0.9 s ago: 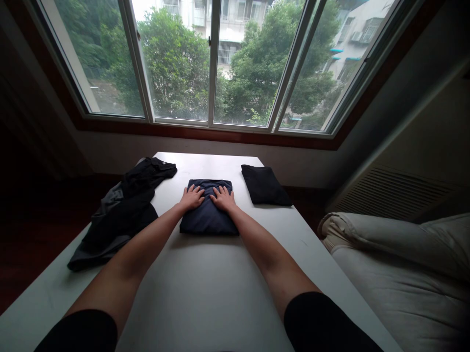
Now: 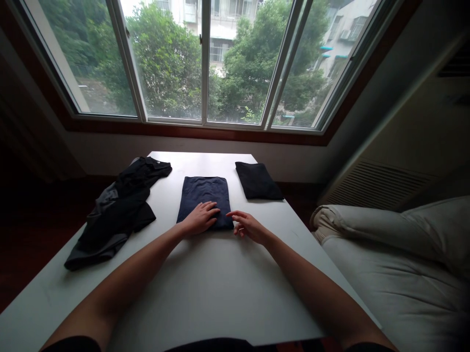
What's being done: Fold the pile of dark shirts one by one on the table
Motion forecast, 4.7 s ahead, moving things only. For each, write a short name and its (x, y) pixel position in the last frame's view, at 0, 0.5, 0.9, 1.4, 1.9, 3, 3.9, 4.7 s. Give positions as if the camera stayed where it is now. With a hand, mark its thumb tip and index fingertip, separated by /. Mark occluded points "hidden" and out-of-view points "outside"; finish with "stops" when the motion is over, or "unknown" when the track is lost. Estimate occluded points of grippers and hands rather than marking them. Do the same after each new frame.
right hand: (231, 218)/(227, 216) (227, 221)/(222, 226) (231, 220)/(229, 229) (222, 226)/(222, 227) (215, 234)/(215, 231) (195, 225)/(193, 214) stops

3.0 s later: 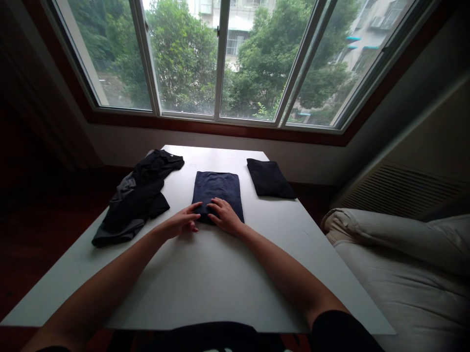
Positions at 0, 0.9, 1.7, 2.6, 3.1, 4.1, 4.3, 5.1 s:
left hand: (201, 215)/(202, 204) (195, 216)/(197, 213) (192, 218)/(194, 217) (195, 218)/(198, 214) (203, 215)/(205, 205) unknown
right hand: (209, 215)/(207, 205) (210, 215)/(207, 208) (210, 216)/(208, 208) (210, 216)/(207, 208) (211, 214)/(208, 206) (207, 218)/(213, 200) (207, 221)/(212, 201) (217, 220)/(218, 199)

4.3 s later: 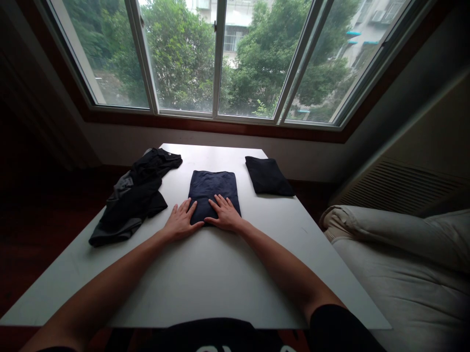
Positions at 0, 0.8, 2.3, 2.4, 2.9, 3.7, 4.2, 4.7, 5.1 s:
right hand: (205, 220)/(209, 200) (214, 219)/(215, 198) (211, 223)/(212, 201) (209, 221)/(212, 201) (208, 226)/(210, 202) (210, 219)/(212, 201) (215, 210)/(219, 196) (222, 205)/(225, 195) (226, 201)/(231, 189)

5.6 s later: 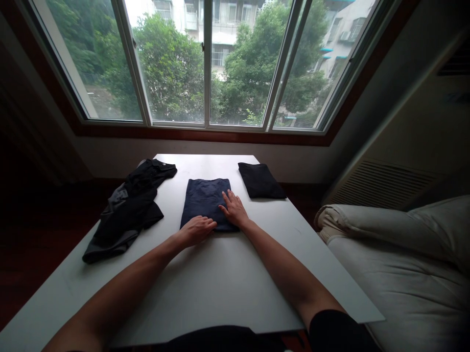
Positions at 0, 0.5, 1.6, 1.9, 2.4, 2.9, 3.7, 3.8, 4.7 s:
navy blue shirt: (209, 204) (209, 215) (211, 241) stops
left hand: (213, 230)/(212, 231) (213, 245)/(214, 249) (224, 256)/(222, 257) (211, 225)/(213, 212) (204, 216)/(204, 205) (204, 215)/(203, 204) (199, 211)/(195, 201) (198, 211)/(194, 202) (192, 212)/(189, 203)
right hand: (220, 207)/(223, 194) (214, 214)/(215, 200) (214, 214)/(215, 202) (219, 210)/(221, 200) (210, 217)/(211, 204) (215, 212)/(217, 199) (220, 211)/(222, 200) (220, 210)/(223, 200) (217, 213)/(220, 202)

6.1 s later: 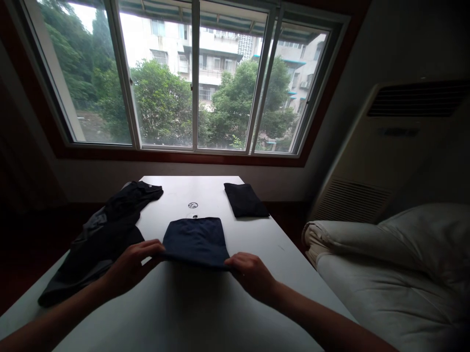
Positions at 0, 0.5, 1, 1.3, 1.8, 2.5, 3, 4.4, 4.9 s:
navy blue shirt: (195, 242) (245, 243) (255, 154) (248, 197) stops
black polo shirt with striped sleeves: (110, 234) (110, 234) (110, 234) (110, 234) (110, 234) (126, 221) (201, 250) (198, 262) (194, 265)
left hand: (162, 256)/(164, 262) (203, 168)/(203, 172) (237, 144)/(236, 146) (239, 208)/(241, 206) (227, 220)/(230, 216) (141, 209)/(139, 208) (208, 242)/(210, 245) (162, 221)/(168, 219) (174, 222)/(175, 220)
right hand: (230, 268)/(226, 269) (273, 174)/(270, 176) unknown

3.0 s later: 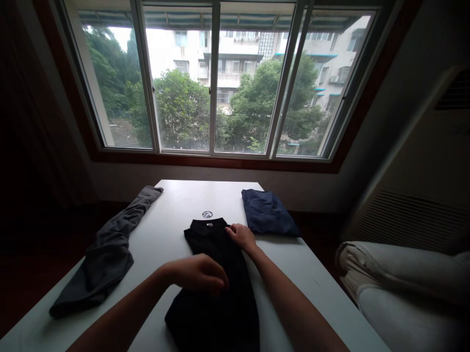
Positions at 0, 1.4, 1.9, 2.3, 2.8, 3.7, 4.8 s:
black polo shirt with striped sleeves: (213, 279) (207, 319) (201, 318) (198, 316) (196, 315) (195, 313) (167, 215)
left hand: (222, 276)/(224, 278) (173, 235)/(179, 233) (185, 237)/(187, 234) (166, 242)/(169, 235) (148, 231)/(149, 222) (164, 227)/(164, 222) (83, 132)/(72, 114)
right hand: (227, 228)/(231, 231) (246, 222)/(251, 223) (240, 226)/(237, 226) (228, 234)/(238, 242) (242, 229)/(248, 229) (257, 214)/(261, 225) (275, 152)/(285, 148)

